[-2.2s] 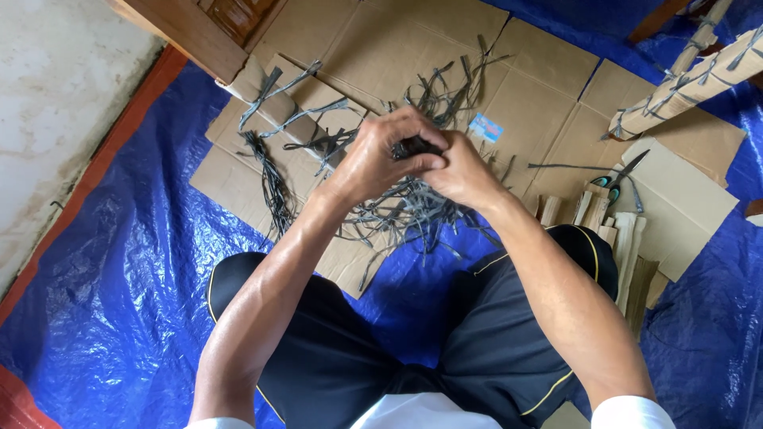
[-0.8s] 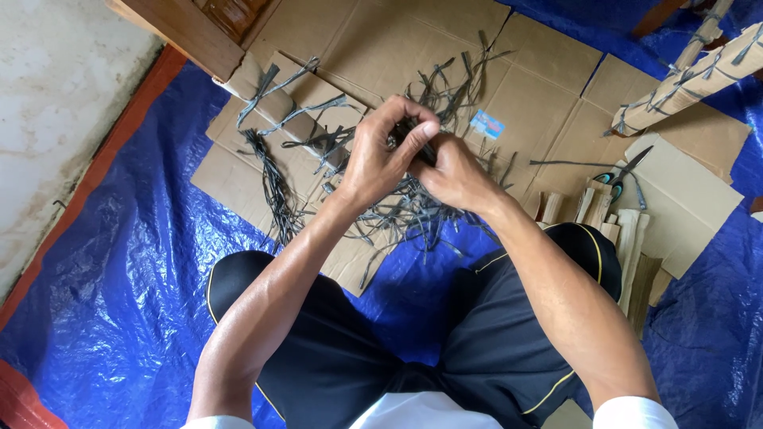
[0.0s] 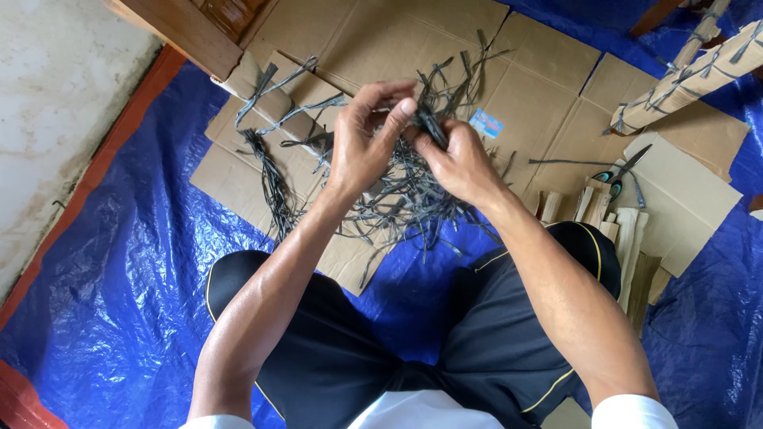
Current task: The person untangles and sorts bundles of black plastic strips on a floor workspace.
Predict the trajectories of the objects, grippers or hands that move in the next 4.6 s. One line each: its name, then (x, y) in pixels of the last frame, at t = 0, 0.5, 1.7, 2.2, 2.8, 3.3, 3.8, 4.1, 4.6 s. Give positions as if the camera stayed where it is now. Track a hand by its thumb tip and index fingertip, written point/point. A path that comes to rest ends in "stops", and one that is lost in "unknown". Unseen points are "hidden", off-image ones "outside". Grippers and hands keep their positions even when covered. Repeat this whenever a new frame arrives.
bundle of black plastic strips: (429, 129) (427, 130) (419, 144) (425, 141) stops
left hand: (414, 110)/(414, 90) (411, 113)/(414, 97) (444, 143)/(443, 113) (430, 135)/(436, 112) (434, 133)/(434, 101) (437, 137)/(433, 114) (431, 135)/(430, 116) stops
right hand: (411, 135)/(413, 147) (407, 136)/(414, 153) (425, 152)/(416, 147) (422, 149)/(420, 145) (423, 147)/(415, 136) stops

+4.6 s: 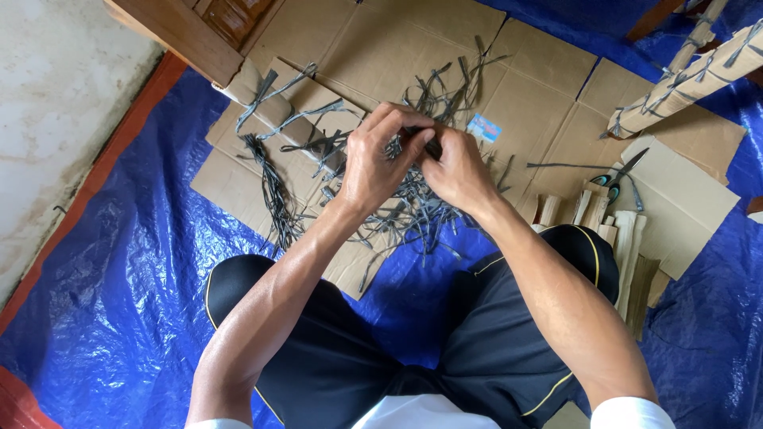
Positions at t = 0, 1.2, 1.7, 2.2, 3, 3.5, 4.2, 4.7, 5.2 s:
bundle of black plastic strips: (426, 143) (429, 142) (448, 122) (515, 123) (479, 112) (492, 135) (509, 165) (507, 167) (472, 144)
single black plastic strip: hidden hidden hidden hidden hidden hidden (387, 213) (440, 143) (447, 135)
left hand: (430, 137)/(427, 119) (423, 131)/(435, 109) (424, 119)/(427, 86) (425, 176)/(417, 164) (449, 129)/(437, 111) (459, 165)/(446, 145) (403, 228)/(405, 222) (426, 145)/(425, 133) (441, 149)/(444, 132)
right hand: (422, 151)/(409, 135) (418, 148)/(418, 138) (437, 131)/(432, 130) (488, 115)/(500, 145) (457, 112)/(478, 117) unknown

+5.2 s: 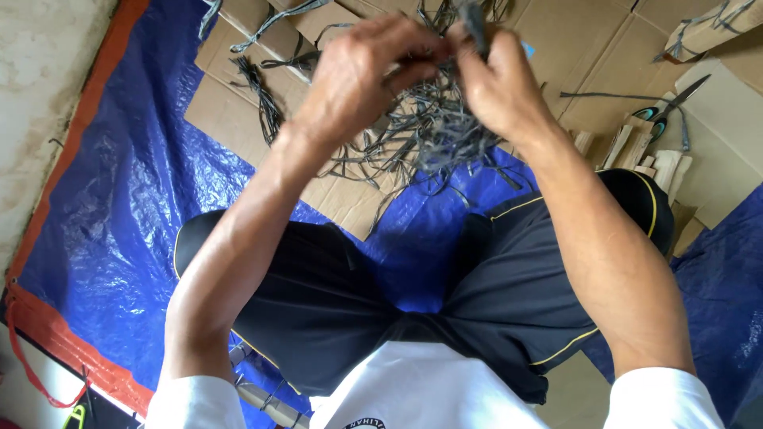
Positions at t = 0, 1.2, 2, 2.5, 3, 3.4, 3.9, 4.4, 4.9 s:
bundle of black plastic strips: (470, 66) (566, 102) (547, 98) (517, 42) (497, 35) (504, 20) (489, 27) (502, 58) (561, 95)
single black plastic strip: hidden hidden (446, 54) (404, 3) outside outside (429, 10) hidden hidden
left hand: (429, 71)/(432, 48) (444, 158)/(449, 159) (443, 82)/(450, 76) (408, 23)/(410, 11) (413, 30)/outside (424, 32)/outside (436, 34)/outside (504, 78)/(505, 27) (440, 137)/(440, 139)
right hand: (453, 30)/(450, 65) (598, 11)/(575, 44) outside/(547, 18) outside/(491, 26) (458, 28)/(483, 51) (478, 1)/outside (464, 5)/(470, 11) outside/(501, 22) outside/(647, 15)

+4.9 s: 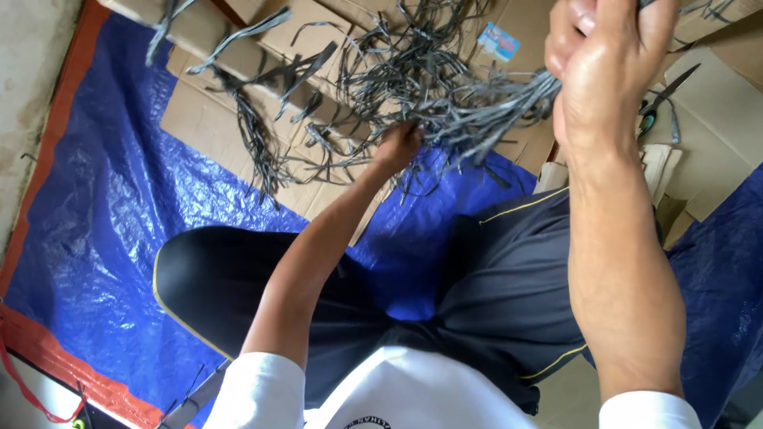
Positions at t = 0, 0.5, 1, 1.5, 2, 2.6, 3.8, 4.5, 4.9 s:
bundle of black plastic strips: (525, 95) (528, 106) (482, 28) (475, 1) (420, 19) outside (411, 50) (397, 65) (395, 68)
single black plastic strip: hidden (426, 57) (434, 50) (340, 23) (392, 62) hidden hidden hidden hidden
left hand: (418, 132)/(418, 133) (426, 77)/(441, 84) (424, 83)/(433, 93) (362, 40)/(391, 40) (406, 95)/(405, 96) (414, 118)/(412, 97) (403, 16)/outside (415, 88)/(416, 43) (401, 67)/(392, 54)
right hand: outside/(606, 10) outside/(555, 34) outside/(446, 3) outside/(446, 6) (390, 27)/(397, 55) outside/(444, 22) (399, 59)/(395, 67) (391, 88)/(382, 49) (387, 97)/(388, 83)

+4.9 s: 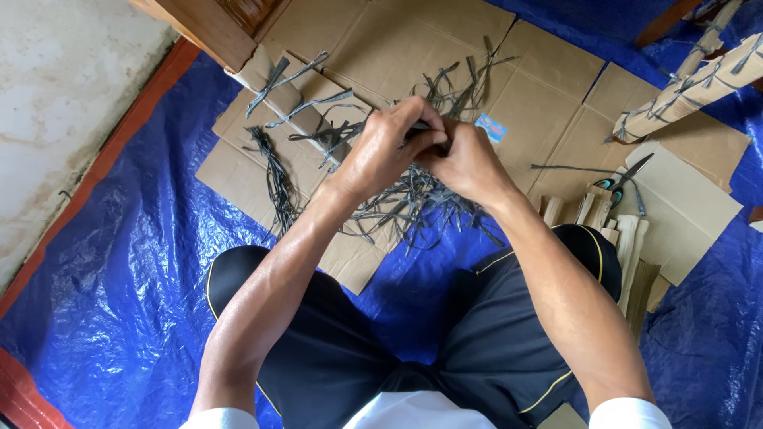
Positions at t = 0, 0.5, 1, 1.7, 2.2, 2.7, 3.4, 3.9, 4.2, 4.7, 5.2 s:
bundle of black plastic strips: (432, 141) (439, 136) (493, 122) (609, 137) (582, 115) (535, 107) (527, 119) (517, 111) (537, 109) (561, 99) (512, 111)
single black plastic strip: hidden hidden hidden hidden hidden (420, 171) (394, 56) (456, 115) (471, 124) hidden hidden
single black plastic strip: hidden hidden hidden hidden hidden hidden hidden hidden hidden (399, 123) (409, 97)
left hand: (439, 140)/(434, 130) (440, 130)/(434, 118) (488, 198)/(478, 190) (422, 198)/(402, 177) (421, 201)/(424, 187) (426, 172)/(432, 172) (384, 73)/(405, 87) (434, 130)/(430, 137) (435, 148)/(432, 147) (399, 114)/(407, 103) (413, 103)/(399, 58)
right hand: (420, 162)/(422, 151) (426, 152)/(424, 131) (481, 90)/(487, 128) (595, 95)/(590, 127) (565, 85)/(564, 118) (520, 84)/(524, 128) (519, 78)/(505, 113) (522, 63)/(476, 75) (539, 63)/(516, 73) (574, 56)/(542, 72) (498, 84)/(475, 105)

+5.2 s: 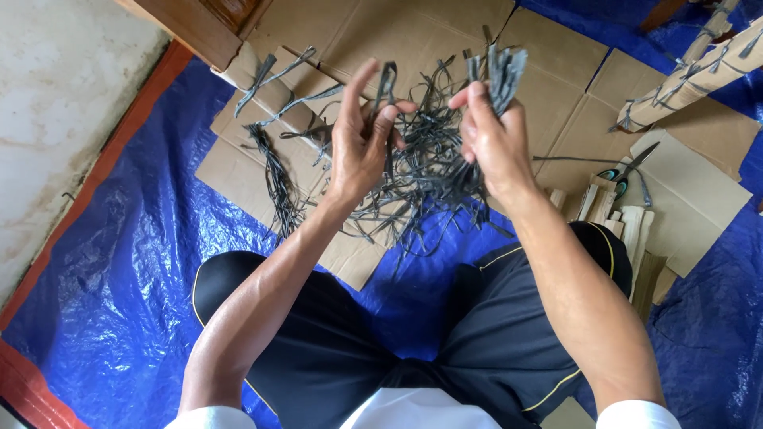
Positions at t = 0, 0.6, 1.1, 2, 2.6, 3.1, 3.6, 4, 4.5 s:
bundle of black plastic strips: (491, 113) (458, 122) (453, 135) (482, 116) (466, 124) (466, 133) (502, 126) (544, 134) (603, 118)
single black plastic strip: (387, 101) (412, 113) (424, 125) (432, 137) (443, 150) hidden hidden hidden hidden
left hand: (392, 108)/(376, 63) (410, 122)/(409, 111) (416, 137)/(422, 121) (424, 144)/(423, 135) (435, 165)/(435, 156) (414, 161)/(446, 147) (428, 205)/(460, 190) (415, 207)/(428, 207) (422, 163)/(417, 158)
right hand: (477, 86)/(455, 107) (436, 103)/(427, 122) (446, 114)/(427, 121) (476, 87)/(461, 103) (443, 103)/(440, 125) (459, 99)/(453, 127) (504, 84)/(487, 91) (607, 57)/(580, 80) (604, 70)/(573, 113)

